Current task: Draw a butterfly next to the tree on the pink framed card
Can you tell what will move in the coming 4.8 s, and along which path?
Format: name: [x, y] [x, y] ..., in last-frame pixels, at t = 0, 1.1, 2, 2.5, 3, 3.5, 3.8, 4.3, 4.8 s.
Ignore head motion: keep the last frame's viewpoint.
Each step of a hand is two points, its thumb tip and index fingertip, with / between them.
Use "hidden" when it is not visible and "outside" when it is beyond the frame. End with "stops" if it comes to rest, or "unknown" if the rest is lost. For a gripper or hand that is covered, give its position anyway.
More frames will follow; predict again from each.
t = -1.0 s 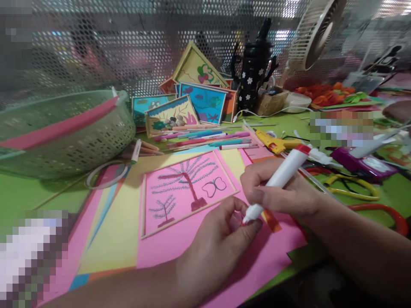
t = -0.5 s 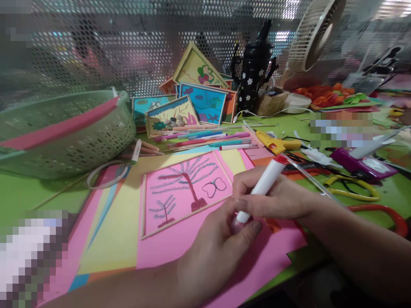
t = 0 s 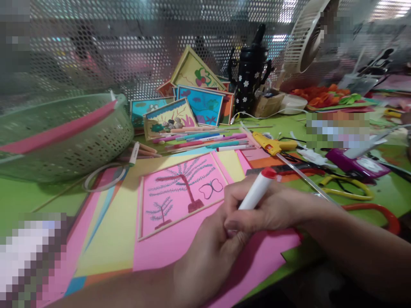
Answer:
white marker with red end: [253, 198] [251, 194] [241, 199] [237, 197] [243, 222] [246, 233] [249, 221] [248, 147] [215, 132]
translucent pink marker cap: hidden hidden [228, 229] [226, 224] [252, 273] [271, 285] [270, 264] [235, 184] [212, 151]
left hand: [254, 219]/[259, 213] [252, 216]/[252, 219] [250, 216]/[240, 230] [249, 215]/[244, 214] outside/[277, 250] outside/[271, 267] [291, 289]/[268, 261] [274, 270]/[277, 231] [273, 283]/[269, 272]
right hand: [224, 229]/[235, 225] [218, 217]/[235, 215] [236, 169]/[245, 188] [227, 164]/[238, 184] [218, 172]/[235, 190] [209, 196]/[227, 211] [213, 183]/[230, 200] [227, 88]/[250, 120] [199, 117]/[218, 125]

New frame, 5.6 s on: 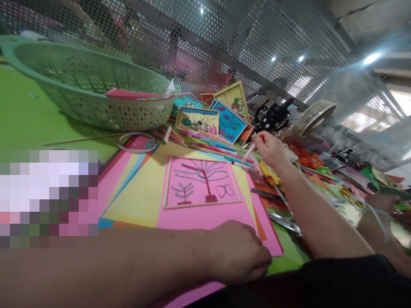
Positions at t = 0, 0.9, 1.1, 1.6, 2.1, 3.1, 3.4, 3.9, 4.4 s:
white marker with red end: [252, 148] [222, 139] [218, 139] [217, 138] [269, 175] hidden hidden [299, 182] [256, 178]
translucent pink marker cap: [244, 159] hidden hidden hidden [249, 198] hidden hidden hidden hidden
left hand: [263, 272]/[257, 266] [261, 273]/[254, 268] [265, 279]/[258, 272] [264, 278]/[261, 274] [276, 214]/[257, 205] [276, 226]/[271, 234] [280, 230]/[273, 237] [284, 297]/[261, 287] [270, 305]/[261, 295]
right hand: [251, 135]/[252, 144] [226, 143]/[224, 145] [222, 144]/[221, 145] [221, 140]/[219, 141] [286, 139]/[276, 152] [305, 180]/[290, 209] [313, 179]/[293, 210] [327, 156]/[290, 182] [259, 167]/[242, 176]

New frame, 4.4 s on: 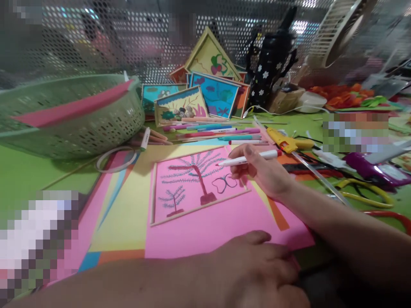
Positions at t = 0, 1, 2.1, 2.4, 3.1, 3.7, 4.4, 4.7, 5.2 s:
white marker with red end: [247, 159] [246, 168] [244, 171] stops
left hand: outside/[287, 304] [299, 307]/[292, 289] [300, 302]/[292, 282] [296, 297]/[293, 279] [295, 295]/[289, 279] [297, 301]/[292, 276] outside/[290, 291] [301, 304]/[289, 288] [300, 301]/[291, 286]
right hand: [242, 144]/[232, 160] [224, 167]/[231, 173] [226, 170]/[228, 178] stops

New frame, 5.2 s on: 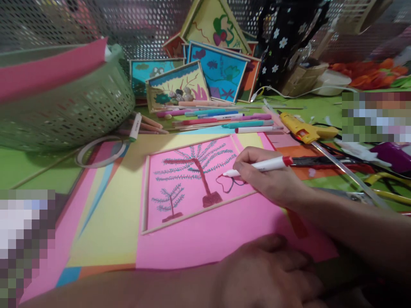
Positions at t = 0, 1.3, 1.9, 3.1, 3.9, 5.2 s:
white marker with red end: [258, 167] [262, 163] [267, 164] [265, 166] [263, 172] [263, 178]
left hand: outside/[312, 304] outside/[314, 305] outside/[313, 294] outside/[313, 299] stops
right hand: [234, 165]/[239, 176] [242, 161]/[249, 173] [245, 164]/[252, 175] [243, 166]/[251, 178] [240, 173]/[247, 183] [238, 180]/[249, 189]

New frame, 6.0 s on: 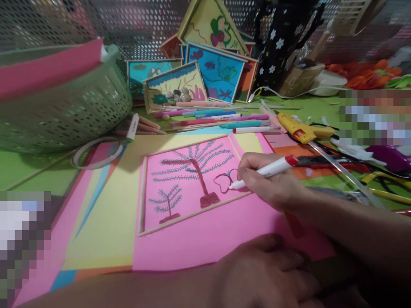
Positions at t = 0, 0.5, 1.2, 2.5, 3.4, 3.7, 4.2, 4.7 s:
white marker with red end: [263, 173] [263, 170] [261, 164] [260, 163] [261, 163] stops
right hand: [237, 175]/[245, 184] [239, 170]/[248, 180] [238, 160]/[249, 174] [236, 158]/[246, 171] [239, 158]/[250, 172] [238, 156]/[248, 171] [240, 152]/[250, 167] [239, 156]/[250, 171]

